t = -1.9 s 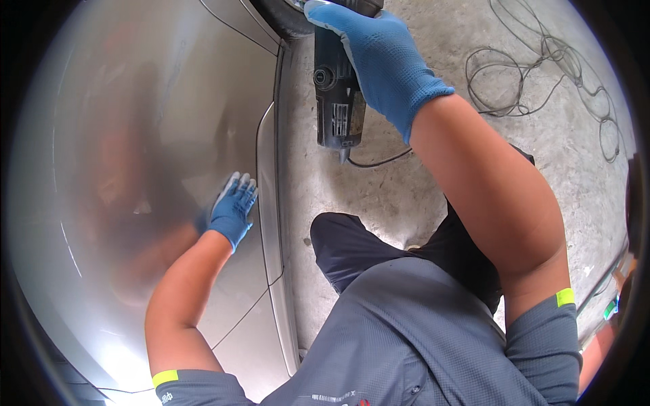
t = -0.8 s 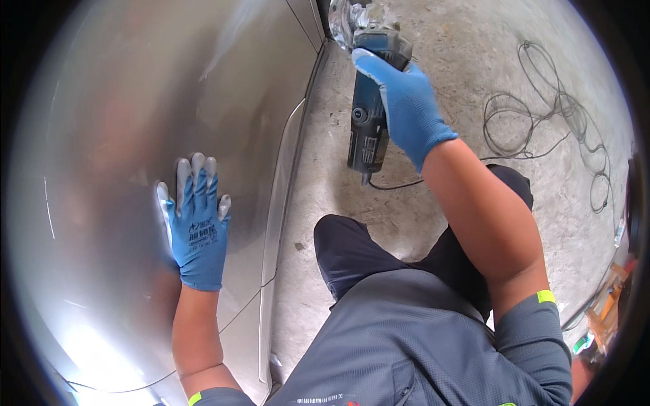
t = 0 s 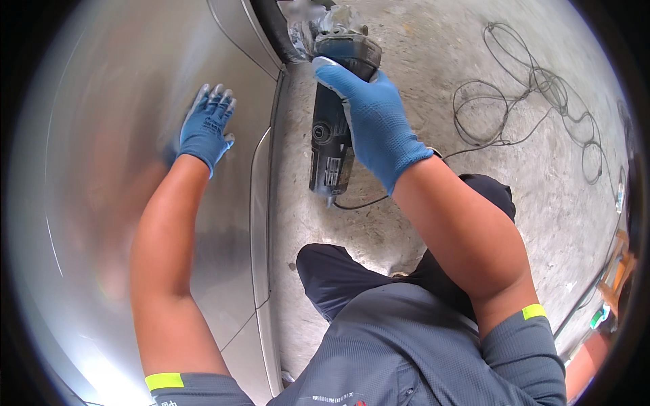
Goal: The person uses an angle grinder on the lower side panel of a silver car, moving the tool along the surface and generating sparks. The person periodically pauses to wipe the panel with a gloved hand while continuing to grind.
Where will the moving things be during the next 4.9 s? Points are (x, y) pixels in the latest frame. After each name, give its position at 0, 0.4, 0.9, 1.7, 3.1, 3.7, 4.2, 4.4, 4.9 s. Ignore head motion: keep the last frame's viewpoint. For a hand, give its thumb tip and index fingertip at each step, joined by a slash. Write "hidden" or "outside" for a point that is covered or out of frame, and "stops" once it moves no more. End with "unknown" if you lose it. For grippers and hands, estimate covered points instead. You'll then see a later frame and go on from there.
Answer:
corded angle grinder: (335, 98) (337, 101) (319, 122) (298, 159) (278, 147) (275, 145) stops
left hand: (232, 140)/(233, 103) (253, 155)/(256, 125) (275, 210)/(268, 186) (322, 193)/(307, 180) (326, 160)/(301, 154) (321, 155)/(297, 150) stops
right hand: (318, 64)/(320, 69) (312, 74)/(321, 75) (293, 117)/(304, 111) (284, 170)/(292, 153) (279, 161)/(273, 132) (276, 157)/(270, 127) stops

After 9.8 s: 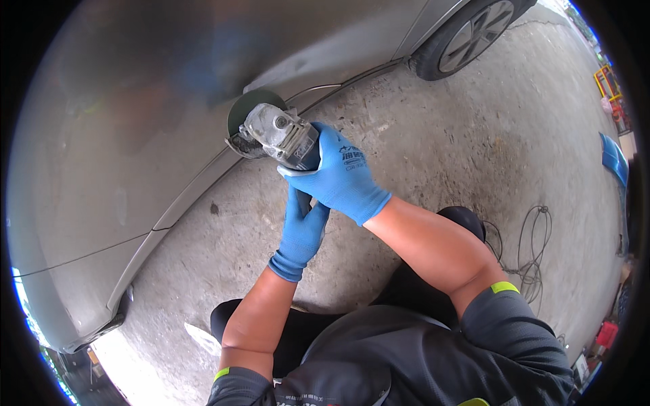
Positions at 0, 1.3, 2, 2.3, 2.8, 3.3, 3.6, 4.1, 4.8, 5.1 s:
corded angle grinder: (292, 149) (298, 140) (298, 143) (297, 143) (297, 141) (291, 142) (296, 142) stops

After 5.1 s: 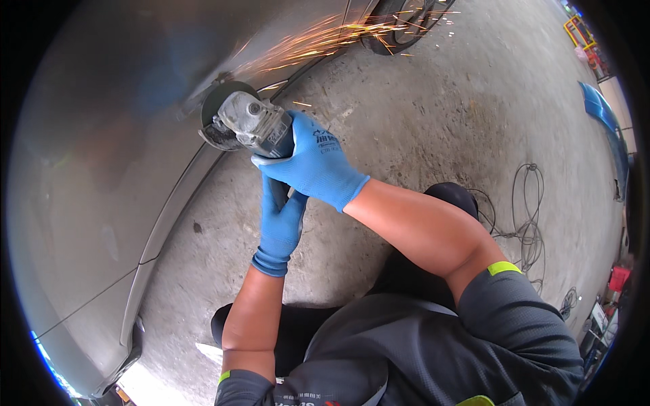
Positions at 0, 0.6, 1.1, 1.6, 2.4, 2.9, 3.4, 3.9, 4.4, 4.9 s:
corded angle grinder: (266, 137) (263, 139) (256, 140) (285, 133) (279, 140) (300, 137) stops
left hand: (300, 186)/(275, 151) (299, 187)/(272, 154) (295, 188)/(268, 158) (315, 190)/(291, 153) (312, 193)/(273, 157) (334, 196)/(287, 156) stops
right hand: (256, 158)/(277, 124) (255, 162)/(276, 122) (252, 164)/(271, 125) (275, 160)/(296, 120) (269, 156)/(270, 134) (301, 116)/(277, 135) (298, 123)/(277, 133) (302, 116)/(281, 128) (303, 116)/(287, 122) (298, 125)/(282, 125)

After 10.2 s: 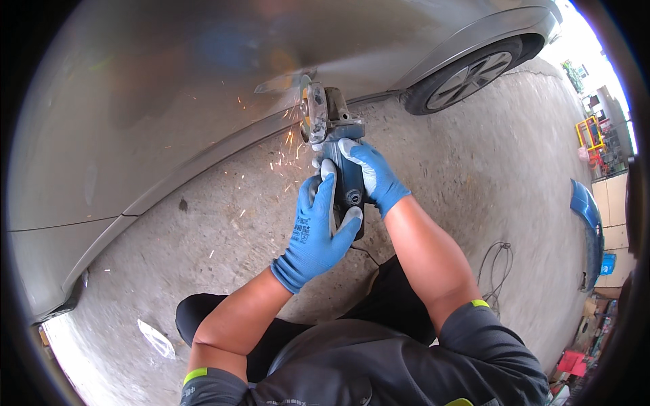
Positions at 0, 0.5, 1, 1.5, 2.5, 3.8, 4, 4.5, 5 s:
corded angle grinder: (339, 153) (340, 153) (341, 154) (343, 154) (343, 153) (353, 152) (365, 158) (403, 168) (402, 214)
left hand: (352, 215)/(326, 165) (352, 215)/(327, 165) (353, 215)/(328, 165) (354, 216)/(329, 166) (355, 214)/(330, 164) (358, 219)/(341, 164) (351, 232)/(348, 180) (222, 134)/(252, 120) (335, 65)/(366, 56)
right hand: (345, 142)/(326, 142) (347, 139)/(326, 145) (346, 141)/(324, 146) (347, 141)/(325, 143) (349, 144)/(334, 140) (359, 142)/(338, 137) (373, 144)/(345, 141) (429, 144)/(406, 140) (435, 188)/(414, 182)

